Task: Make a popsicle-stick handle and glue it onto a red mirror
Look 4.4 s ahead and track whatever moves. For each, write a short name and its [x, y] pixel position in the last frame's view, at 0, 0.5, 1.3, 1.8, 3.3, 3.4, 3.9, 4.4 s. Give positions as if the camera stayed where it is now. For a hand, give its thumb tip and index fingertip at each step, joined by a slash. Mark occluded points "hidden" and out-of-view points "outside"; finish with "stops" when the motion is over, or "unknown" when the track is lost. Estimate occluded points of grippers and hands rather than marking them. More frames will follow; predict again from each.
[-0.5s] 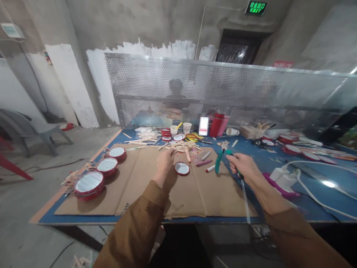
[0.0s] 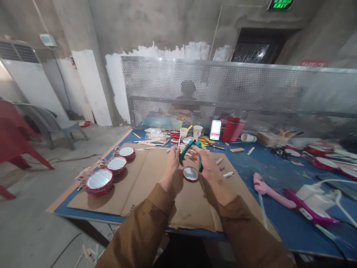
green-handled cutting pliers: [192, 149] [201, 151] [202, 168] [203, 169] [202, 172] stops
long thin wooden stick: [179, 143] [178, 148] [185, 153] [184, 153] [185, 157] stops
left hand: [179, 147]/[180, 152] [179, 149]/[180, 152] [184, 153]/[185, 155] [184, 154]/[186, 155] [185, 157]/[186, 159] [185, 157]/[186, 158] [185, 157]/[186, 160] [185, 157]/[185, 162]
right hand: [193, 145]/[192, 147] [196, 150]/[197, 152] [196, 168]/[200, 171] [198, 168]/[198, 170] [197, 171]/[198, 171] stops

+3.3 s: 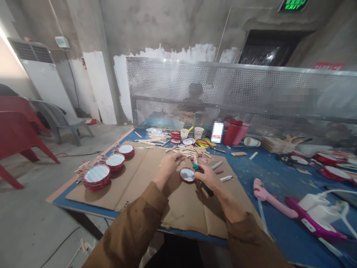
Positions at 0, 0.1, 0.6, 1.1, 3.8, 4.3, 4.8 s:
green-handled cutting pliers: [199, 173] [199, 173] [199, 173] [199, 173] [202, 172] [209, 167] [201, 165]
long thin wooden stick: [182, 157] [182, 157] [182, 157] [183, 157] [182, 156] [148, 164] [153, 163]
left hand: [183, 158]/[184, 160] [183, 158]/[184, 159] [183, 157]/[184, 161] [183, 157]/[183, 163] [187, 157]/[187, 160] [168, 158]/[168, 155] [177, 152]/[176, 152]
right hand: [194, 173]/[195, 173] [194, 172]/[193, 171] [195, 172]/[194, 172] [195, 172]/[193, 171] [201, 170]/[196, 170] [208, 166]/[203, 162] [196, 170]/[196, 168]

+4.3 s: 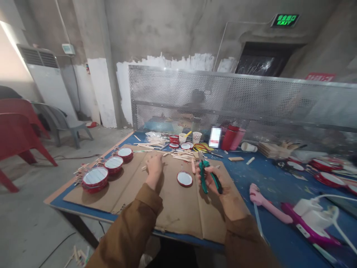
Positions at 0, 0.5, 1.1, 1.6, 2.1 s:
green-handled cutting pliers: [205, 170] [197, 169] [192, 171] [231, 172] [219, 181]
short wooden stick piece: hidden [173, 154] [182, 160] [168, 154] [179, 160]
left hand: [166, 161]/[166, 158] [174, 156]/[174, 155] [181, 160]/[181, 163] [167, 154]/[170, 153] [182, 160]/[180, 163]
right hand: [204, 170]/[200, 166] [193, 173]/[193, 171] [193, 176]/[194, 164] [227, 175]/[235, 174] [223, 164]/[220, 163]

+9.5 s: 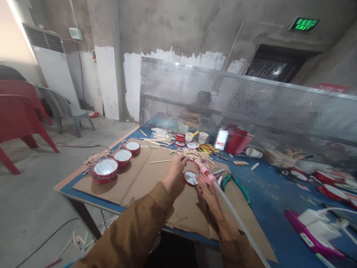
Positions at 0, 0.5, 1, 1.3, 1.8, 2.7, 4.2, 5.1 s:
pink hot glue gun: hidden [222, 174] [273, 208] [271, 208] [271, 209] stops

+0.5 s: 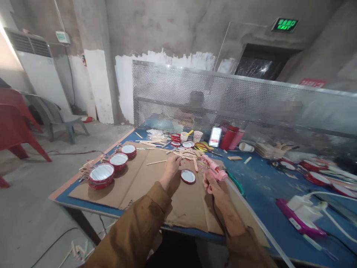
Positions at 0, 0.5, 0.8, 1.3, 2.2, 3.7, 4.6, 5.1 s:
pink hot glue gun: [215, 170] [265, 198] [263, 198] stops
right hand: [205, 170]/[205, 178] [257, 204]/[261, 200] [266, 211]/[268, 204] [232, 177]/[235, 179] [187, 173]/[195, 159] [185, 176]/[190, 163] stops

